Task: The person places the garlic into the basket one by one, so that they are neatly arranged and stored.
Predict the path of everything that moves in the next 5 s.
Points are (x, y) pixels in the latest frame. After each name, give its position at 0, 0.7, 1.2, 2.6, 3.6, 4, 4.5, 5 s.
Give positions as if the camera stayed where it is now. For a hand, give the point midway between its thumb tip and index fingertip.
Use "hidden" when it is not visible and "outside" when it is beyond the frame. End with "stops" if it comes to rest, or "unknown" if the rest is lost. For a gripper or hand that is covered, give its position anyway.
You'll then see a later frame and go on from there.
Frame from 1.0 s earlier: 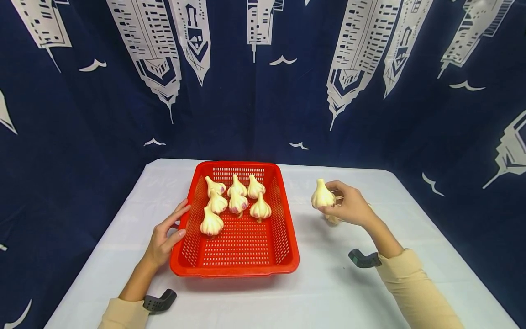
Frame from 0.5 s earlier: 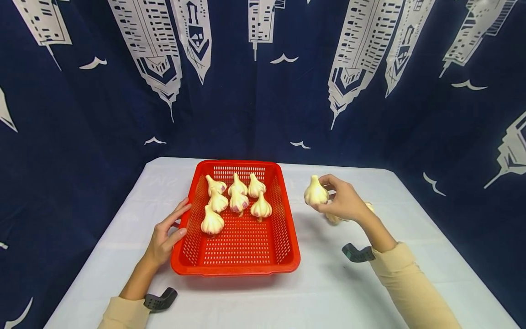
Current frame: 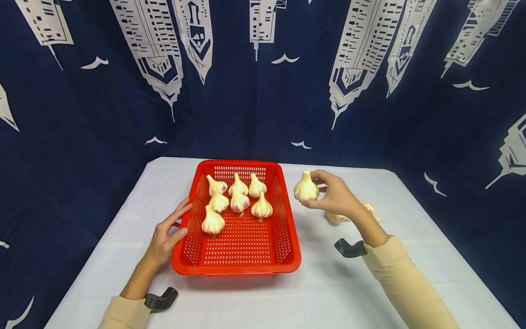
white garlic bulb: (306, 189) (286, 180) (264, 180) (231, 200) (234, 216) (236, 220) stops
right hand: (310, 191) (292, 184) (269, 183) (235, 203) (241, 220) stops

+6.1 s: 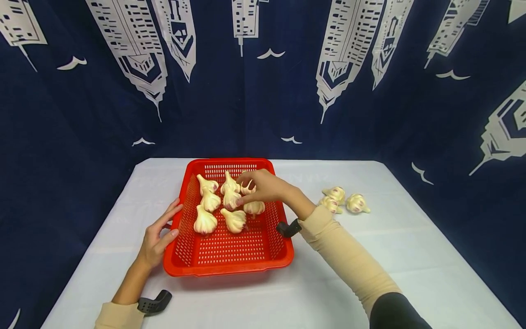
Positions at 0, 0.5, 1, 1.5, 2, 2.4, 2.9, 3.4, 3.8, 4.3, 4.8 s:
white garlic bulb: (330, 206) (330, 206) (330, 206) (330, 206) (330, 206) (330, 206) (329, 208) (329, 211) (323, 201) (316, 198) (310, 193)
right hand: (243, 194) (267, 185) (294, 183) (322, 185) (340, 193) (338, 201) (335, 208) (334, 212) (327, 203) (318, 199) (309, 195)

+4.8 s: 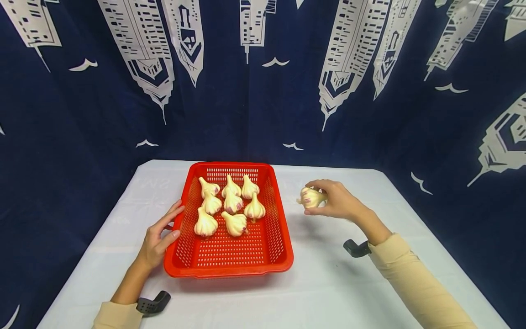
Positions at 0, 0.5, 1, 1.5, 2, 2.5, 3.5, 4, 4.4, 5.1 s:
white garlic bulb: (311, 197) (304, 197) (297, 194) (286, 193) (271, 190) (258, 205) (251, 221) (251, 220) (251, 219) (256, 219)
right hand: (310, 200) (306, 201) (299, 200) (289, 199) (275, 195) (266, 209) (257, 225) (255, 222) (253, 218) (261, 206)

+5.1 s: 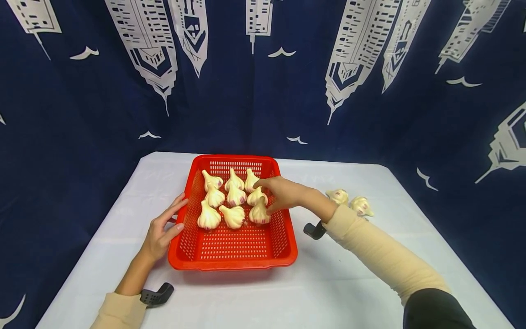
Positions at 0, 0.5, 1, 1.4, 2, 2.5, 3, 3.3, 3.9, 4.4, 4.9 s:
white garlic bulb: (339, 197) (339, 197) (339, 197) (339, 197) (339, 197) (339, 197) (339, 197) (339, 198) (338, 197) (334, 192) (330, 186)
right hand: (266, 202) (283, 193) (305, 187) (320, 183) (335, 181) (340, 184) (342, 188) (341, 193) (341, 194) (338, 190) (333, 186)

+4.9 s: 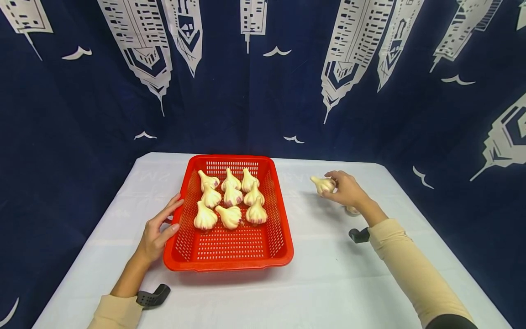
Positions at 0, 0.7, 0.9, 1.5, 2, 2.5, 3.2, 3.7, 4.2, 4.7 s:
white garlic bulb: (325, 186) (320, 185) (320, 184) (313, 183) (304, 181) (295, 182) (279, 183) (269, 182) (254, 185) (230, 189)
right hand: (330, 185) (324, 186) (325, 185) (317, 182) (309, 183) (301, 184) (286, 186) (276, 185) (261, 187) (238, 191)

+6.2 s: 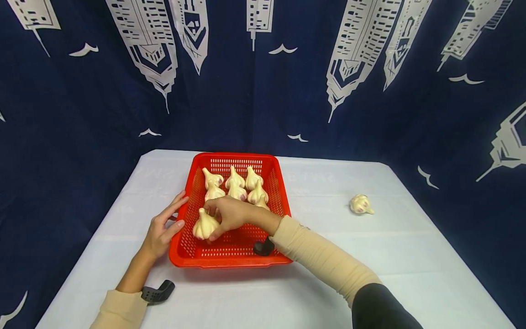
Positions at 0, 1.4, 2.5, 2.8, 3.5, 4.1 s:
right hand: (213, 228) (213, 233) (227, 204) (237, 199) (277, 193) (296, 194)

